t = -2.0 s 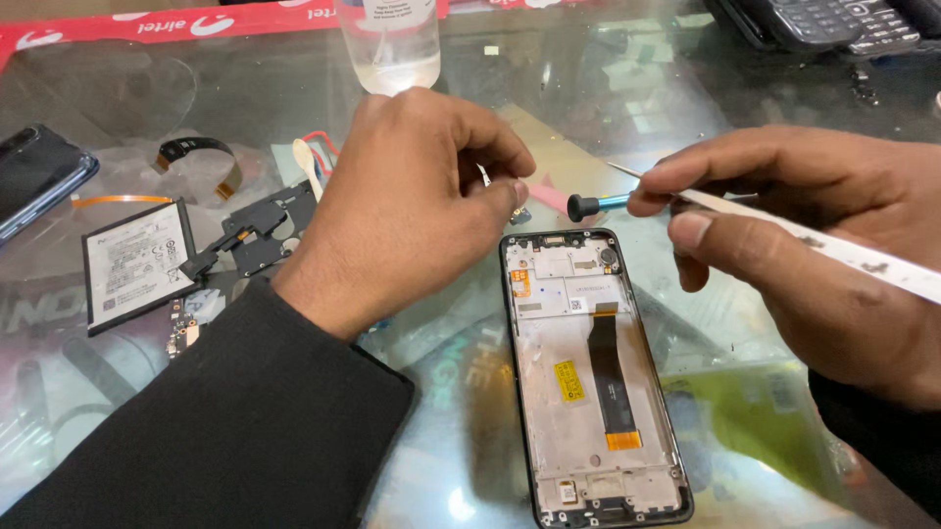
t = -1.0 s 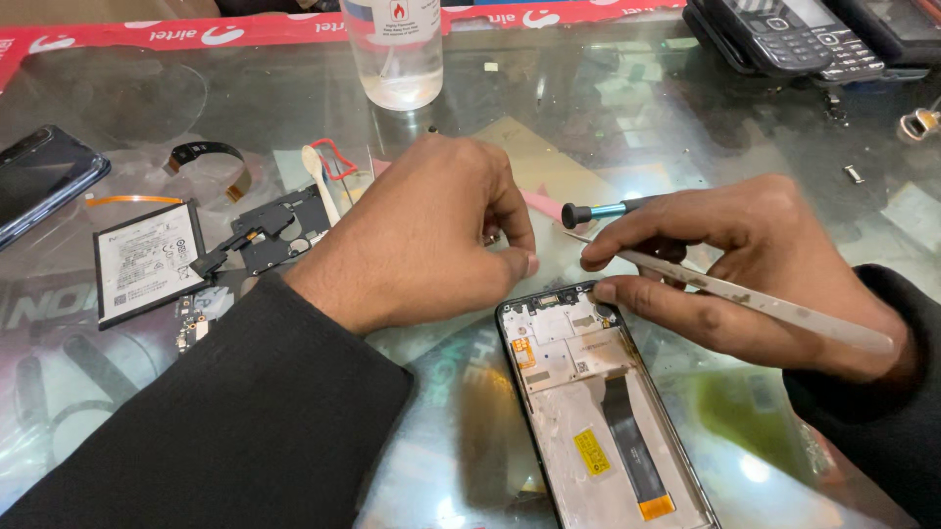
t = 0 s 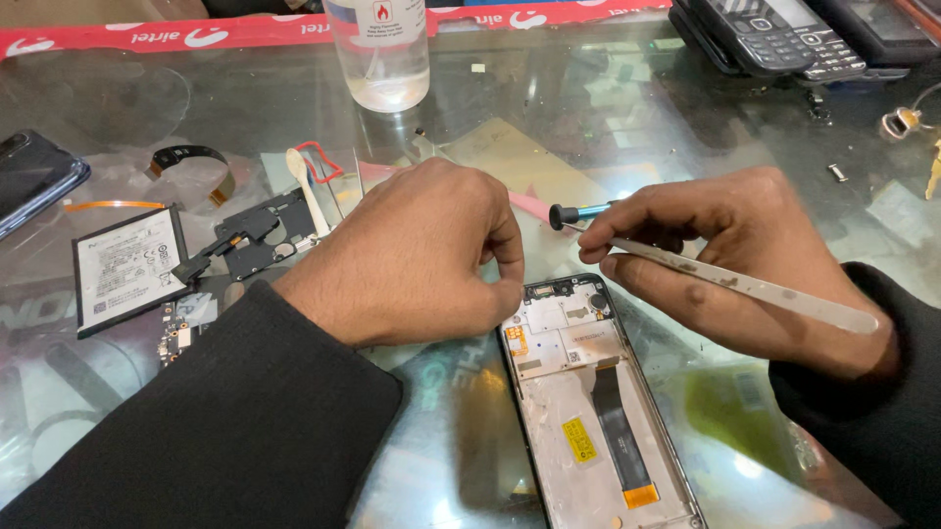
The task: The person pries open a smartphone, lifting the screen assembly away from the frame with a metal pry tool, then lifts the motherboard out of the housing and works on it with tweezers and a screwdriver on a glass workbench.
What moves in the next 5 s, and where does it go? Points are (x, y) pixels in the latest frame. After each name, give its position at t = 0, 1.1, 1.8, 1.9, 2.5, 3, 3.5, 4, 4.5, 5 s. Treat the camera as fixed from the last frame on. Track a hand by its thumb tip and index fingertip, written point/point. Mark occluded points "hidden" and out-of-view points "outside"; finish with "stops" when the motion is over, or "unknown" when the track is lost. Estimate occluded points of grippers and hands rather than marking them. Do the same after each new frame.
smartphone screen and frame assembly: (600, 414) (613, 386) (614, 382) (608, 378) (594, 374) (619, 373) (626, 376) stops
metal tweezers: (723, 278) (820, 247) (742, 264) (728, 272) (714, 270) (705, 285) (691, 295) (690, 297) (687, 298) (683, 309)
left hand: (498, 290)/(494, 282) (504, 235)/(547, 226) (545, 208)/(567, 200) (545, 203)/(562, 197) (553, 196)/(573, 188) (569, 278)/(602, 194) (601, 269)/(636, 199) (597, 264)/(601, 206) (597, 267)/(592, 219) (601, 280)/(595, 228)
right hand: (614, 261)/(591, 242) (650, 258)/(741, 231) (612, 247)/(669, 241) (605, 257)/(661, 250) (598, 257)/(649, 247) (589, 266)/(603, 251) (597, 270)/(551, 177) (595, 257)/(551, 224) (594, 259)/(550, 232) (590, 273)/(548, 244)

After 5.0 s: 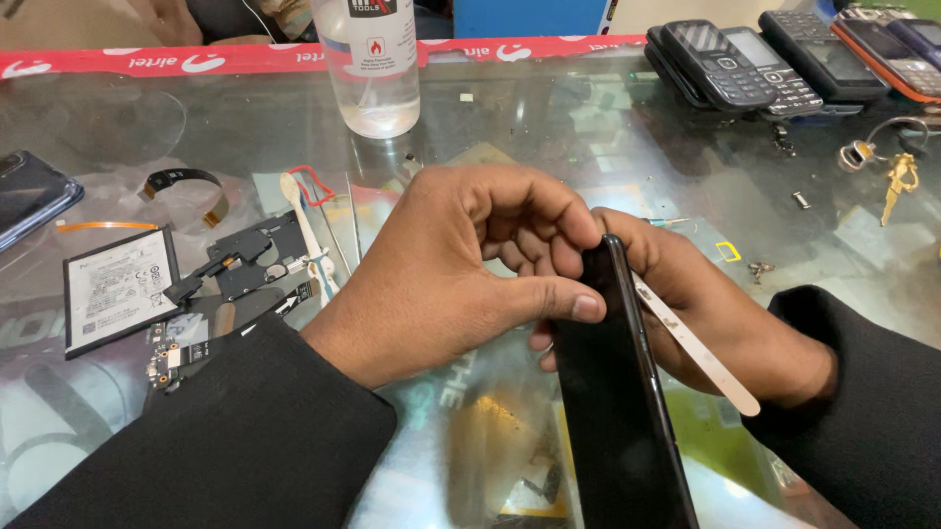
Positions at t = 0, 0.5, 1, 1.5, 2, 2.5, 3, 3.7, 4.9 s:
smartphone screen and frame assembly: (619, 397) (622, 400) (618, 394) (634, 393) (691, 389) (728, 366) (680, 379) stops
metal tweezers: (675, 326) (672, 327) (667, 315) (683, 310) (718, 304) (830, 269) (771, 315) (782, 301) (803, 320)
left hand: (594, 300)/(587, 251) (590, 291)/(587, 257) (592, 279)/(594, 238) (580, 344)/(604, 232) (601, 334)/(606, 221) (601, 289)/(615, 190) (602, 307)/(610, 198) (597, 336)/(623, 180) (600, 343)/(616, 200)
right hand: (584, 293)/(544, 265) (583, 301)/(537, 268) (577, 293)/(527, 245) (584, 291)/(536, 245) (658, 307)/(592, 223) (701, 238)/(564, 230) (670, 257)/(567, 230) (692, 223)/(559, 216) (698, 246)/(560, 241)

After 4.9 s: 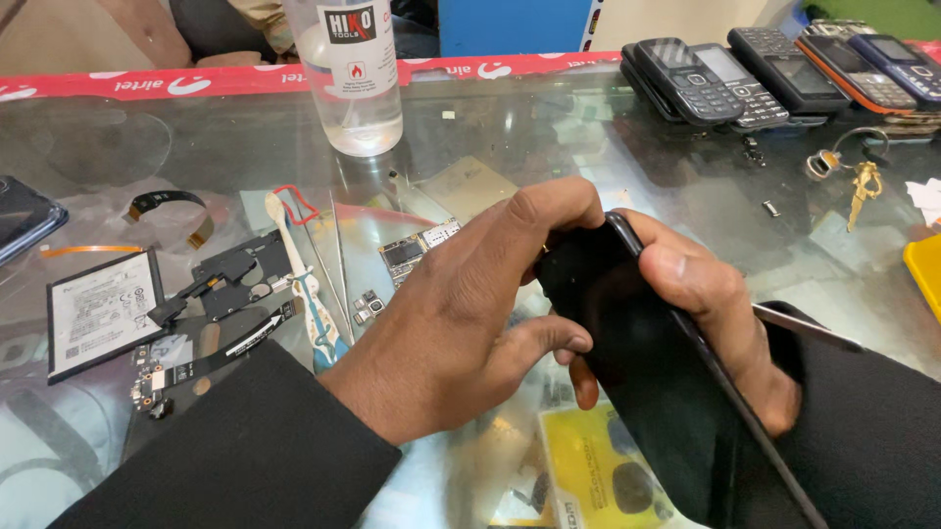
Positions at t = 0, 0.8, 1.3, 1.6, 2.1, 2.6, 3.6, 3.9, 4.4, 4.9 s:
smartphone screen and frame assembly: (662, 372) (637, 378) (634, 379) (634, 378) (594, 370) (591, 366) (569, 391) (544, 388) (446, 395) (456, 400)
metal tweezers: (772, 316) (741, 345) (740, 347) (733, 333) (690, 321) (756, 262) (750, 246) (771, 246) (774, 264) (716, 329)
left hand: (583, 346)/(588, 209) (550, 249)/(573, 236) (542, 240)/(567, 235) (567, 281)/(564, 217) (563, 270)/(584, 207) (551, 241)/(558, 235) (598, 336)/(552, 249) (573, 269)/(540, 271) (468, 212)/(458, 249) (477, 219)/(470, 244)
right hand: (669, 249)/(543, 248) (634, 278)/(581, 287) (630, 281)/(574, 291) (619, 255)/(556, 272) (634, 242)/(526, 255) (651, 226)/(587, 207) (624, 240)/(615, 247) (664, 187)/(615, 200) (647, 206)/(591, 233) (565, 342)/(575, 310)

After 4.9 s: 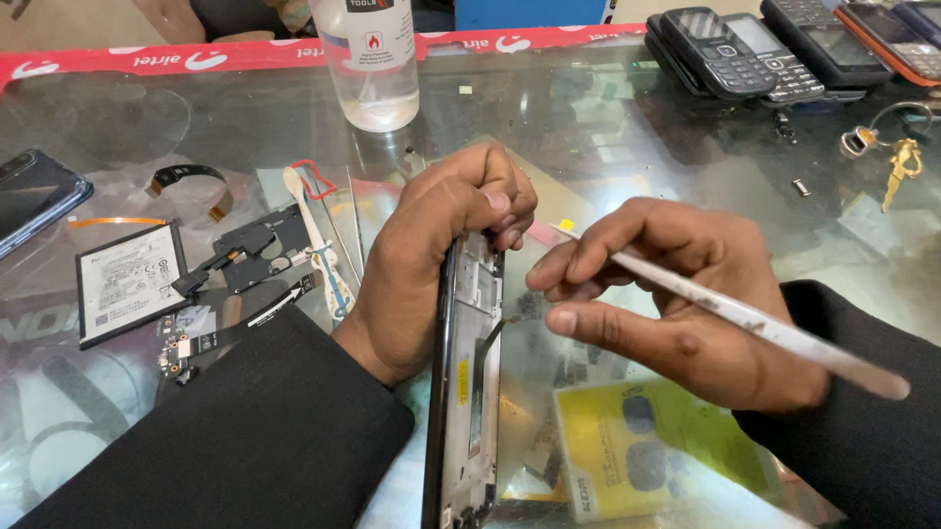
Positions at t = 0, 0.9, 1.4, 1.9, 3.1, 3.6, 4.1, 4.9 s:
smartphone screen and frame assembly: (466, 375) (494, 395) (491, 390) (476, 385) (537, 330) (559, 334) (555, 324) (509, 290)
metal tweezers: (728, 309) (732, 445) (748, 495) (729, 349) (736, 255) (757, 268) (774, 273) (750, 315)
left hand: (488, 195)/(481, 222) (490, 240)/(466, 244) (474, 219)/(447, 227) (465, 213)/(443, 234) (518, 182)/(533, 184) (545, 209)/(556, 189) (571, 206)/(527, 199) (527, 182)/(466, 177)
right hand: (575, 321)/(585, 289) (592, 486)/(639, 468) outside (622, 407)/(628, 366) (641, 202)/(603, 251) (606, 287)/(643, 252) (598, 306)/(667, 273) (604, 387)/(634, 298)

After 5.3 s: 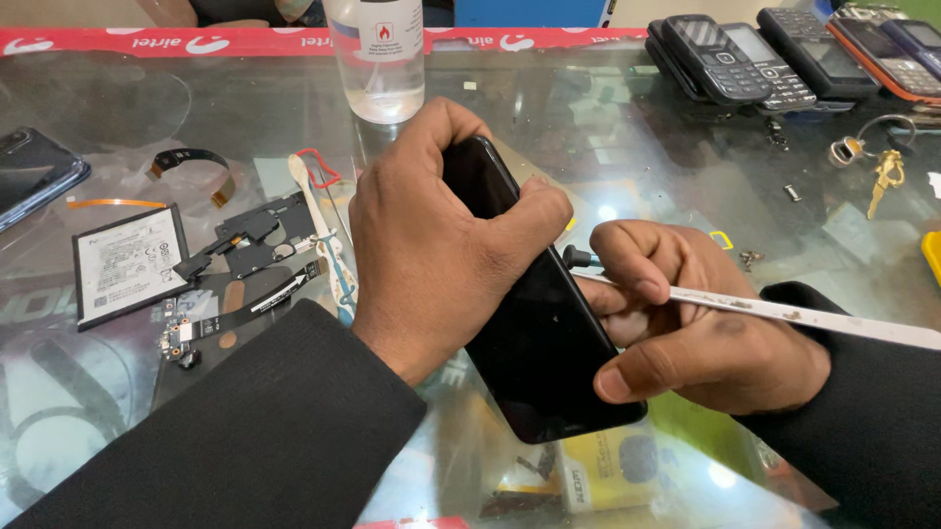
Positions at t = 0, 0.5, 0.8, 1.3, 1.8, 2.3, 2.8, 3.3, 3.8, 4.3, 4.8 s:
smartphone screen and frame assembly: (529, 294) (542, 318) (571, 311) (569, 341) (569, 343) (575, 350) (576, 348) (569, 350) (575, 351) (583, 320) (683, 297)
metal tweezers: (772, 310) (758, 271) (819, 276) outside outside outside outside outside outside outside (833, 505)
left hand: (547, 192)/(485, 184) (572, 212)/(557, 189) (612, 516)/(718, 255) (617, 437)/(655, 311) (586, 407)/(620, 322) (602, 405)/(614, 328) (604, 399)/(609, 329) (590, 399)/(587, 332) (566, 411)/(646, 307) (592, 409)/(724, 330) (683, 262)/(627, 167)
right hand: (622, 386)/(651, 290) (605, 289)/(647, 268) (669, 284)/(699, 271) outside/(788, 293) (739, 504)/(784, 484) (714, 505)/(752, 491) (660, 519)/(651, 449) (689, 491)/(724, 480) (861, 438)/(829, 393) (705, 437)/(814, 487) (752, 380)/(760, 355)

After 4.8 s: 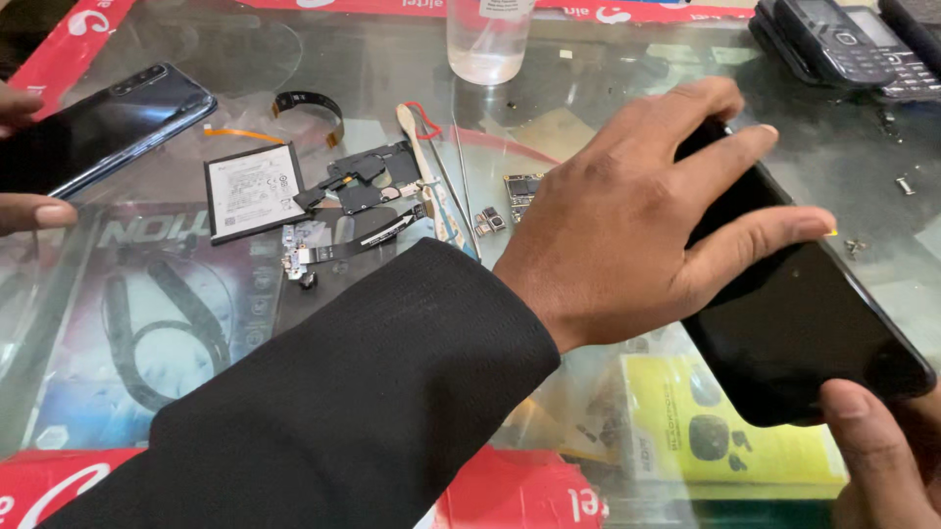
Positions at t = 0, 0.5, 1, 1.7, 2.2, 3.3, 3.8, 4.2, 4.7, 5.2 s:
smartphone screen and frame assembly: (772, 287) (708, 281) (669, 293) (660, 279) (663, 297) (668, 289) (648, 295) (661, 292) (663, 301) (667, 298)
metal tweezers: (924, 502) (893, 477) (894, 489) (896, 189) (901, 206) (843, 249) (915, 307) (811, 286) (752, 274) (755, 256)
left hand: (802, 240)/(746, 143) (685, 141)/(663, 135) (623, 174)/(620, 169) (601, 164)/(617, 154) (634, 213)/(630, 178) (652, 210)/(616, 177) (632, 209)/(613, 179) (639, 206)/(611, 179) (640, 211)/(613, 181) (649, 211)/(630, 177)
right hand: (828, 381)/(836, 361) (739, 397)/(839, 455) (726, 442)/(831, 502) (698, 189)/(783, 180) (706, 207)/(779, 190) (680, 224)/(784, 212) (744, 360)/(813, 270) (695, 338)/(756, 257) (682, 309)/(667, 159) (691, 252)/(749, 209)

